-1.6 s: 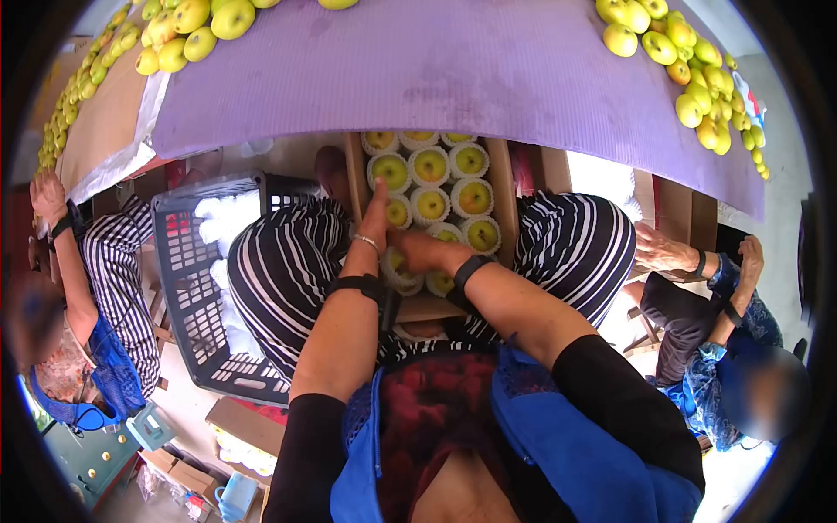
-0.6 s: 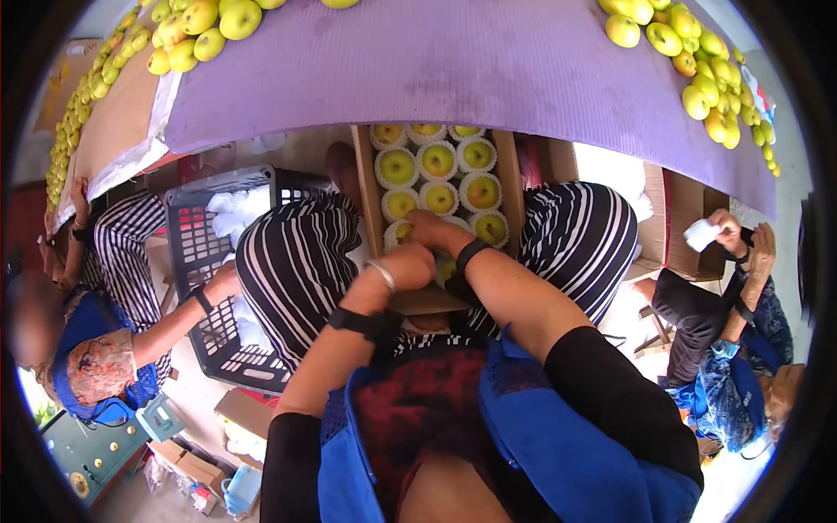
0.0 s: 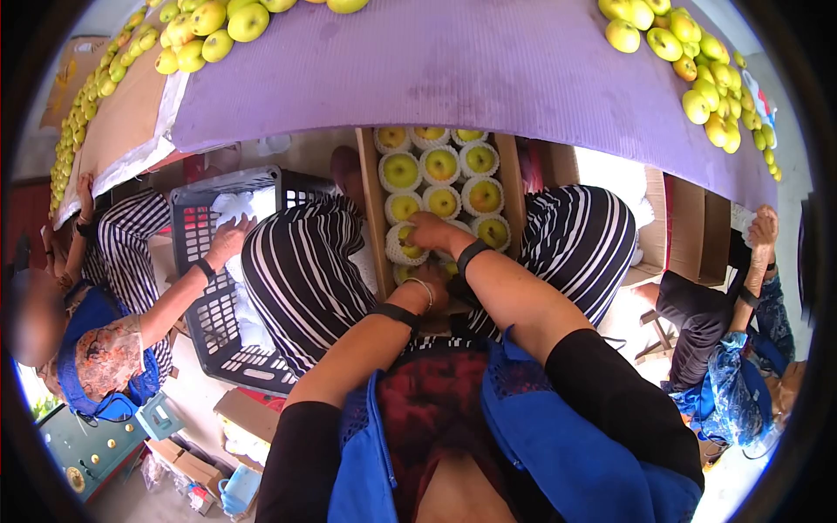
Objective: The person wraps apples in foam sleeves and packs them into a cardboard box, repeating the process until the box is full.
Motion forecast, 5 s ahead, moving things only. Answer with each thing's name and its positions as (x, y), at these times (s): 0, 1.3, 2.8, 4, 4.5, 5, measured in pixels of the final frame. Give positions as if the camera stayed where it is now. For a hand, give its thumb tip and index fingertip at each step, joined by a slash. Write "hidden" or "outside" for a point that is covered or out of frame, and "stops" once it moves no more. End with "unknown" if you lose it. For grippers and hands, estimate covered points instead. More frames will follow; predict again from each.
left hand: (443, 295)/(444, 272) (437, 283)/(428, 261) (433, 295)/(435, 280) (393, 218)/(395, 217) (334, 204)/(347, 200) (324, 197)/(336, 191)
right hand: (405, 243)/(409, 226) (404, 240)/(408, 219) (408, 245)/(411, 234) (446, 185)/(447, 183) (443, 255)/(442, 230) (447, 247)/(444, 240)

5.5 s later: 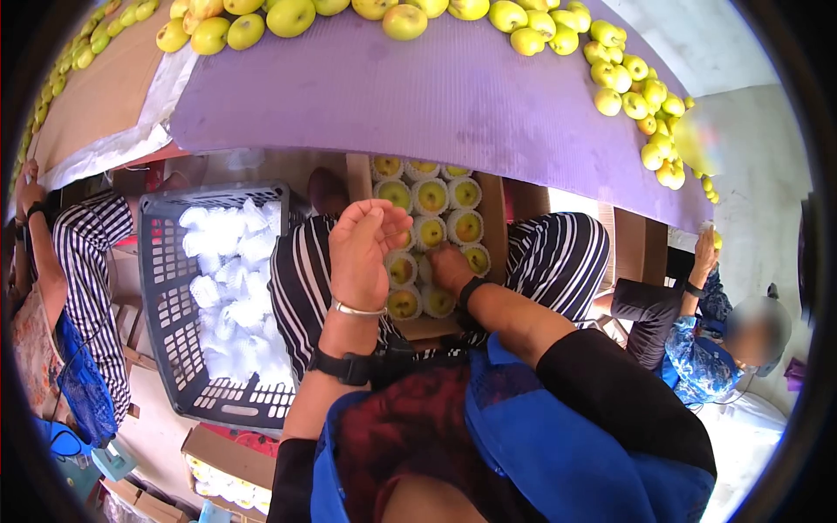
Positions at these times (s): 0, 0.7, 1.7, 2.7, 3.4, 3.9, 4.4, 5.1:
white foam net sleeve: hidden hidden hidden hidden (604, 260) (481, 240) (429, 257) (447, 244)
cardboard box of foam sleeves: (575, 211) (575, 211) (570, 230) (579, 263) stops
left hand: (375, 211)/(388, 207) (410, 222)/(420, 224) (452, 278)/(451, 280) (432, 265)/(430, 268) (439, 265)/(438, 266) (433, 270)/(446, 264) (421, 255)/(414, 242) (428, 255)/(415, 263)
right hand: (438, 267)/(433, 261) (477, 300)/(476, 280) (543, 302)/(547, 298) (572, 242)/(576, 234) (607, 266)/(612, 257) (490, 236)/(493, 216) (460, 246)/(446, 241) (460, 235)/(472, 227)

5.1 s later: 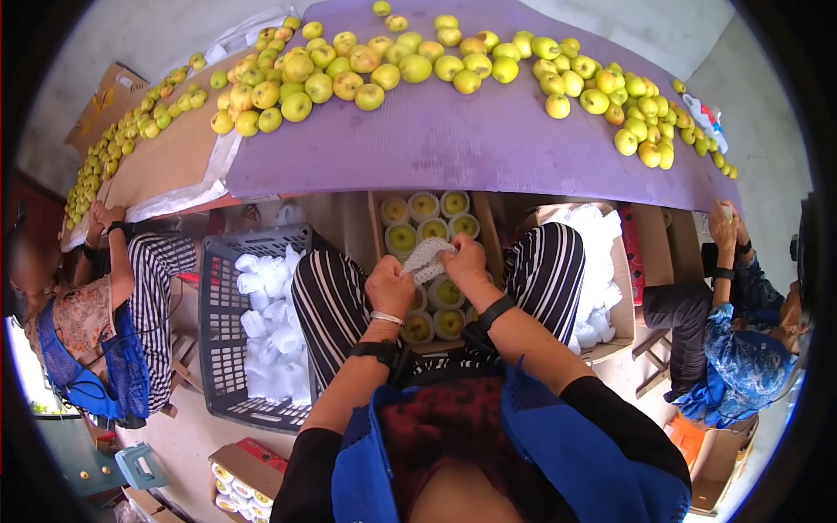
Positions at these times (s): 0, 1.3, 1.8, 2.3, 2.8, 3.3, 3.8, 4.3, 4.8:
white foam net sleeve: (426, 259) (415, 268) (412, 269) (422, 260) (409, 269) (406, 279) (408, 280) stops
left hand: (407, 267)/(395, 273) (391, 260)/(387, 257) (397, 260)/(385, 264) (379, 255)/(384, 258) (403, 259)/(412, 251) (412, 259)/(410, 261) (422, 256)/(422, 282) (430, 255)/(427, 278) (416, 266)/(417, 264)
right hand: (442, 253)/(453, 247) (433, 259)/(439, 254) (438, 261)/(446, 246) (423, 273)/(422, 257) (413, 300)/(409, 294) (405, 307)/(408, 304) (408, 295)/(411, 293) (414, 295)/(415, 291) (415, 301)/(418, 291)

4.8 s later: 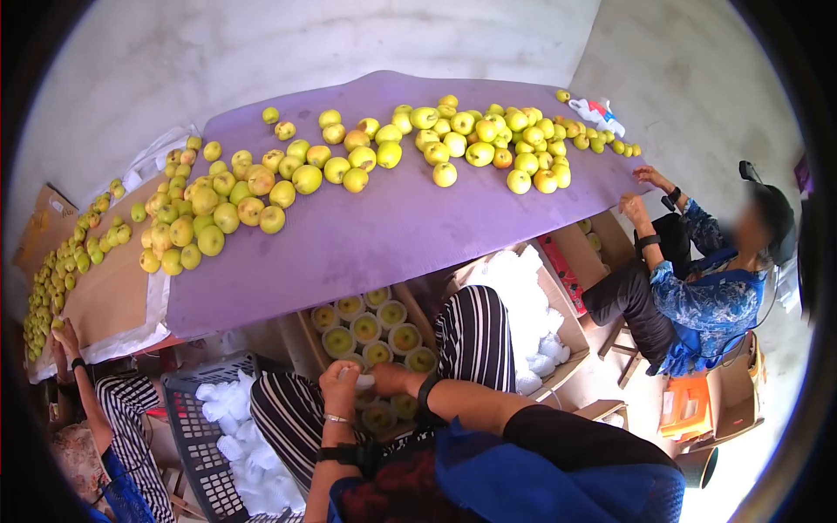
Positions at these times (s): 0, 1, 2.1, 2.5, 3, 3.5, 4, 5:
yellow apple with a brown spot: hidden hidden hidden hidden (210, 194) (197, 203) (294, 306) (370, 332)
white foam net sleeve: (358, 379) (356, 376) (352, 363) (357, 358) (360, 350) (358, 349) (358, 357) (357, 362)
right hand: (367, 394)/(367, 384) (364, 372)/(363, 371) (361, 359)/(357, 357) (278, 286)/(276, 266) (199, 218)/(215, 193) (195, 212)/(206, 200) (314, 328)/(287, 279) (385, 329)/(368, 331)

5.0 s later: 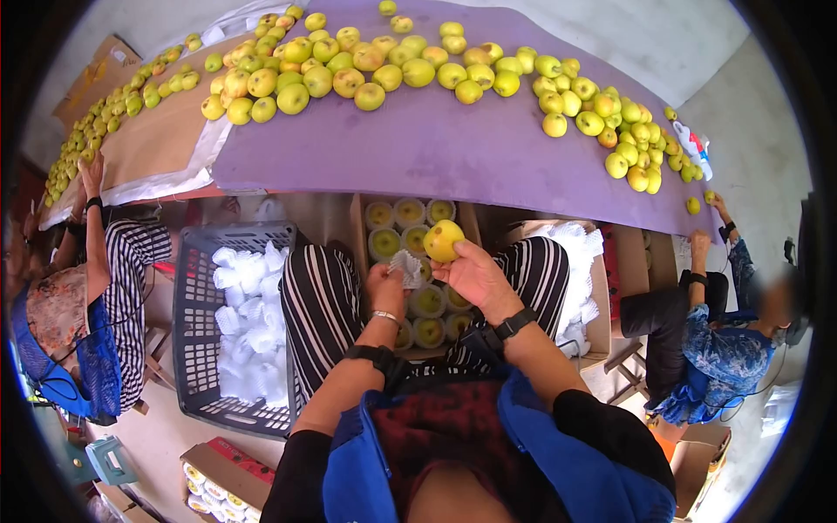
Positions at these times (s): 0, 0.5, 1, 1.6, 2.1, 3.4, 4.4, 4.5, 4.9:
yellow apple with a brown spot: (443, 241) (422, 264) (427, 263) (416, 270) (414, 264) (409, 270) stops
left hand: (399, 265)/(399, 267) (402, 263)/(399, 265) (407, 266)/(406, 264) (418, 273)/(404, 260) (408, 267)/(393, 254) (398, 267)/(396, 255) (402, 268)/(393, 253) (404, 267)/(394, 252) (412, 269)/(402, 256)
right hand: (462, 242)/(440, 238) (430, 266)/(420, 256) (424, 279)/(428, 249) (424, 282)/(423, 247) (433, 260)/(433, 251) (438, 250)/(445, 241) (436, 251)/(433, 245) (433, 252)/(429, 247) (425, 261)/(423, 248)

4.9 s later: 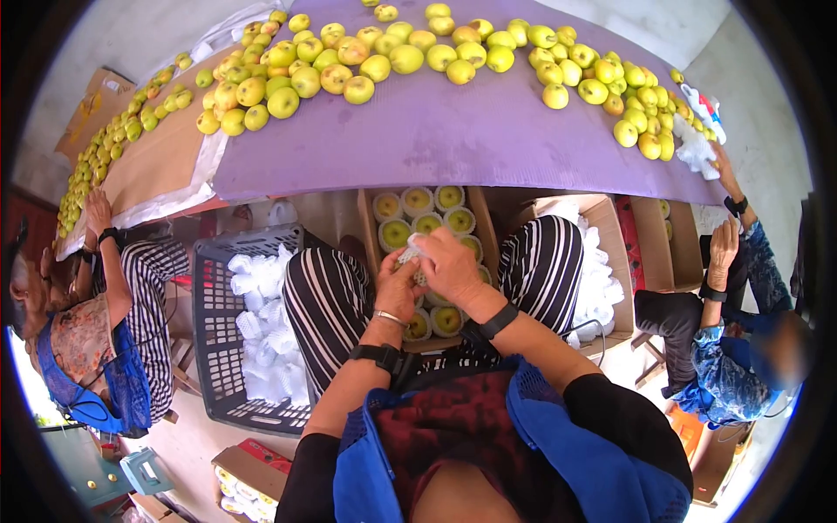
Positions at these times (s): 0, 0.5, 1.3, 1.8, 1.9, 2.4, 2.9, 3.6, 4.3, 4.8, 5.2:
yellow apple with a brown spot: (417, 263) (410, 249) (405, 271) (416, 269) (416, 266) (401, 268) (412, 278) (419, 289) (408, 328) stops
white foam net sleeve: (413, 255) (409, 248) (405, 271) (414, 272) (416, 269) (404, 270) (412, 280) (419, 292) (409, 330) stops
left hand: (418, 261)/(409, 248) (392, 251)/(400, 237) (392, 254)/(401, 244) (388, 253)/(403, 246) (380, 253)/(398, 245) (378, 257)/(397, 244) (385, 259)/(406, 252) (286, 243)/(330, 228) (259, 255)/(297, 228) (266, 254)/(306, 228) (273, 256)/(310, 232)
right hand: (429, 253)/(425, 240) (412, 277)/(407, 265) (418, 262)/(411, 247) (427, 251)/(426, 254) (432, 257)/(428, 256) (430, 260)/(422, 250) (431, 261)/(426, 236) (419, 288)/(422, 276) (403, 332)/(402, 315) (413, 331)/(413, 317) (414, 325)/(414, 308)

